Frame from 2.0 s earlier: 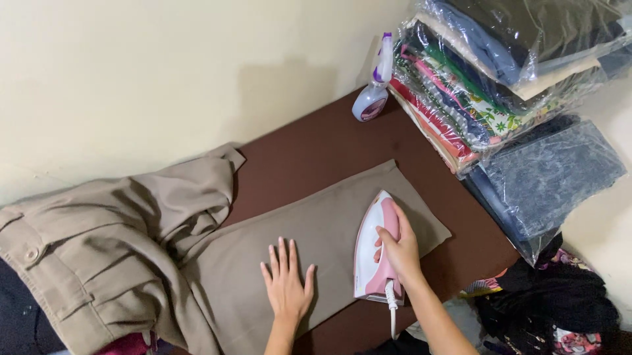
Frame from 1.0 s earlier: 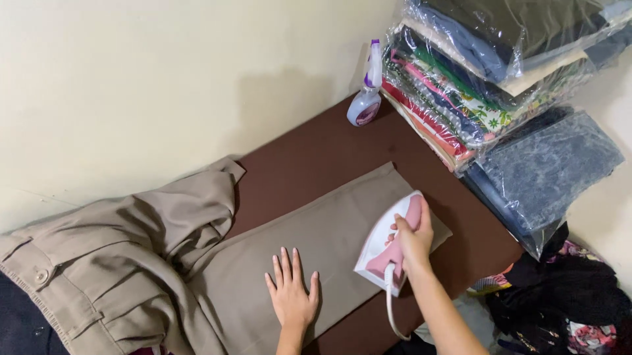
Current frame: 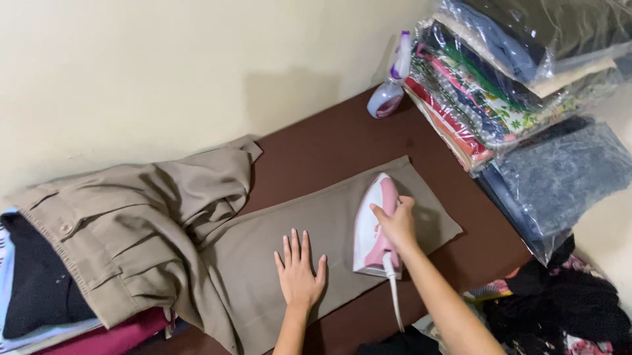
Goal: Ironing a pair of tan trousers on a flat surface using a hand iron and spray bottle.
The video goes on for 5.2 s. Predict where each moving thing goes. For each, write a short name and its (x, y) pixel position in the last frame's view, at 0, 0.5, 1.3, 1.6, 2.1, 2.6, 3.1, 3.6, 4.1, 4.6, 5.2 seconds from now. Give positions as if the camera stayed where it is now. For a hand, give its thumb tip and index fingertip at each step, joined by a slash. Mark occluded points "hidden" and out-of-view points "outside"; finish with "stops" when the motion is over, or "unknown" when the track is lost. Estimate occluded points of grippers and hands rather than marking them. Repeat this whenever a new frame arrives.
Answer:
pink and white iron: (377, 227) (330, 227) (369, 194) (364, 207) (358, 201) (377, 242) (372, 241) (367, 212) (314, 222) (283, 243) (300, 270)
left hand: (323, 257)/(303, 232) (270, 255)/(247, 241) (275, 259)/(240, 244) (274, 259)/(240, 244) (274, 259)/(240, 246) (274, 259)/(239, 244) (274, 260)/(239, 244) (274, 262)/(239, 247) (249, 272)/(238, 262) (241, 283)/(226, 269) (223, 287)/(222, 271)
right hand: (374, 209)/(397, 195) (340, 227)/(326, 216) (373, 186)/(372, 181) (372, 200)/(368, 198) (362, 200)/(360, 191) (380, 234)/(378, 240) (379, 239)/(373, 230) (374, 207)/(367, 198) (316, 217)/(318, 206) (284, 232)/(284, 227) (306, 264)/(306, 264)

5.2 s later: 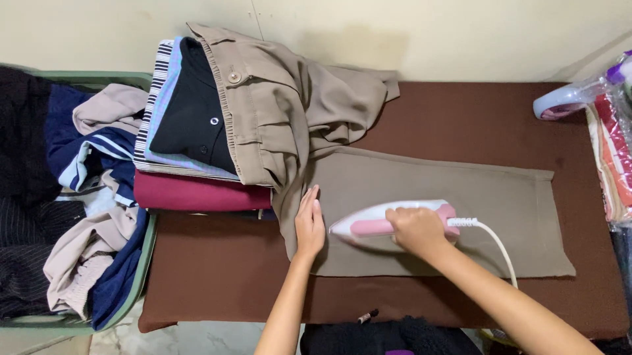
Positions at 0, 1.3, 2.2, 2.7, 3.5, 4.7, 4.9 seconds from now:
pink and white iron: (389, 225) (352, 221) (334, 211) (337, 207) (343, 237) (356, 227) (375, 230)
left hand: (315, 201)/(317, 187) (292, 232)/(289, 221) (293, 232)/(292, 223) (294, 231)/(293, 222) (293, 230)/(293, 223) (295, 228)/(295, 221) (325, 222)/(326, 207)
right hand: (398, 223)/(398, 223) (355, 215)/(365, 208) (331, 202)/(346, 194) (335, 198)/(349, 192) (345, 229)/(359, 219) (356, 229)/(366, 209) (377, 227)/(388, 217)

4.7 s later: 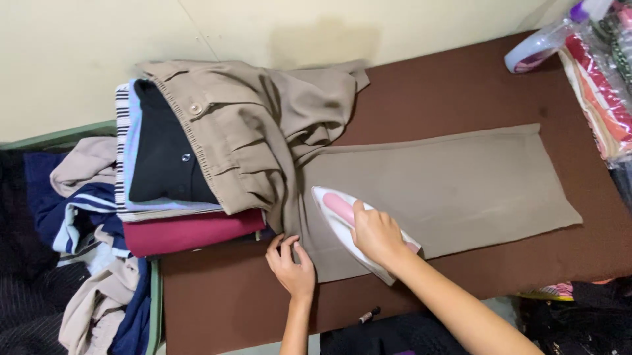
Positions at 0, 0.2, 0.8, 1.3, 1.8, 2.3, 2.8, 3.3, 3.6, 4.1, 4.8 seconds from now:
pink and white iron: (355, 229) (375, 228) (462, 208) (500, 215) (502, 222) (578, 236) (600, 226) stops
tan trousers: (304, 173) (304, 173) (304, 173) (304, 173) (304, 173) (294, 180) (333, 183) (397, 141) (426, 167) (424, 185) (412, 190)
left hand: (296, 244)/(294, 237) (323, 232)/(321, 217) (380, 216)/(364, 191) (380, 216)/(364, 191) (379, 218)/(363, 193) (380, 274)/(384, 246) (403, 240)/(409, 219) (351, 190)/(350, 181) (353, 245)/(353, 238) (330, 232)/(299, 231) (305, 167)/(282, 171)
right hand: (356, 231)/(361, 209) (376, 224)/(385, 211) (466, 201)/(481, 192) (506, 204)/(518, 195) (506, 211)/(519, 203) (589, 223)/(601, 224) (441, 255)/(442, 204) outside outside (492, 235)/(483, 212) (406, 142)/(407, 130)

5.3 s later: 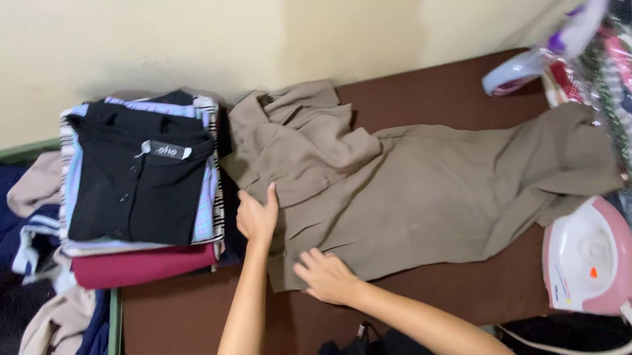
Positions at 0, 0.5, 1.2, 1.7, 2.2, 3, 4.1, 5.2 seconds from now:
tan trousers: (380, 192) (378, 198) (381, 196) (383, 207) (394, 188) (383, 200) (385, 205) (378, 202)
spray bottle with purple nozzle: (533, 61) (533, 61) (533, 61) (533, 61) (533, 61) (533, 61) (528, 79) outside
left hand: (274, 184)/(249, 198) (375, 289)/(353, 234) (319, 297)/(330, 258) (379, 174)/(356, 143) (401, 219)/(393, 179) (265, 223)/(255, 233) (268, 232)/(245, 235) (251, 234)/(244, 229)
right hand: (308, 295)/(302, 271) (511, 214)/(493, 203) (517, 255)/(505, 243) (500, 140)/(512, 153) (469, 198)/(492, 177) (447, 222)/(471, 197) (550, 57)/(607, 29) (558, 346)/(559, 314)

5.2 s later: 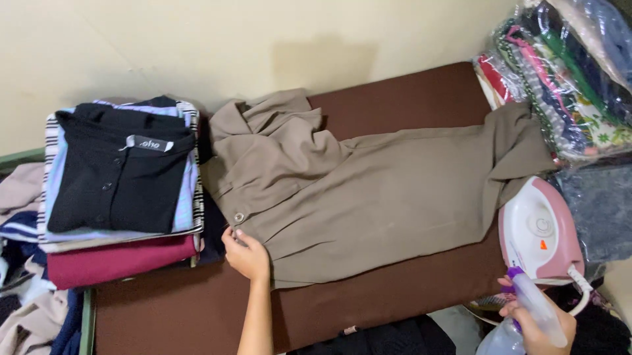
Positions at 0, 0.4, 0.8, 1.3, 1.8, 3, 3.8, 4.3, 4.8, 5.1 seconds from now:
pink and white iron: (539, 230) (539, 230) (539, 230) (539, 230) (567, 200) (458, 198) (480, 157) (461, 127) (439, 124) (404, 118)
spray bottle with purple nozzle: (518, 318) (496, 307) (481, 264) (471, 76) (472, 62) stops
left hand: (238, 231)/(231, 227) (238, 230)/(231, 227) (238, 232)/(231, 230) (252, 228)/(229, 239) (249, 221)/(228, 232) (250, 222)/(230, 228) (389, 175)/(376, 147) (376, 178)/(362, 145) (360, 171)/(349, 146) (359, 170)/(348, 146)
right hand: (517, 308)/(516, 280) (486, 300)/(476, 281) (466, 256)/(457, 241) (466, 67)/(487, 56) (530, 207)/(558, 196) (446, 199)/(464, 188) (448, 162)/(455, 148) (428, 155)/(430, 139) (420, 155)/(420, 135) (395, 136)/(399, 118)

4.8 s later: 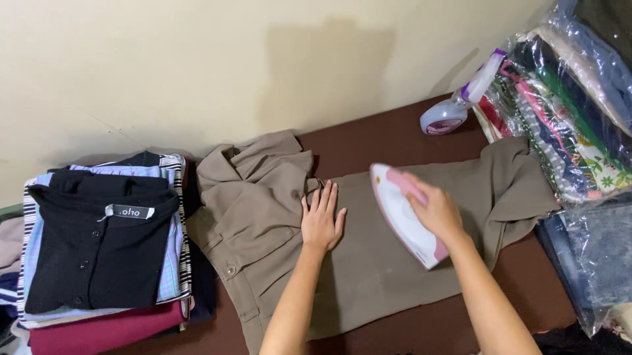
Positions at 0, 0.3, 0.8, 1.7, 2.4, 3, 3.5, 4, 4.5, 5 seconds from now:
pink and white iron: (409, 215) (383, 200) (373, 204) (373, 207) (385, 206) (408, 213) (427, 236) (397, 230) (392, 238) (399, 230)
left hand: (345, 209)/(333, 184) (344, 208)/(332, 183) (343, 208)/(333, 184) (342, 207)/(334, 184) (343, 213)/(342, 185) (343, 210)/(340, 182) (332, 248)/(324, 221) (326, 266)/(301, 237) stops
right hand: (405, 195)/(405, 174) (378, 176)/(382, 157) (368, 182)/(372, 160) (367, 184)/(371, 165) (380, 181)/(385, 162) (405, 191)/(409, 170) (430, 229)/(426, 199) (398, 224)/(404, 213) (395, 237)/(391, 226) (401, 223)/(402, 214)

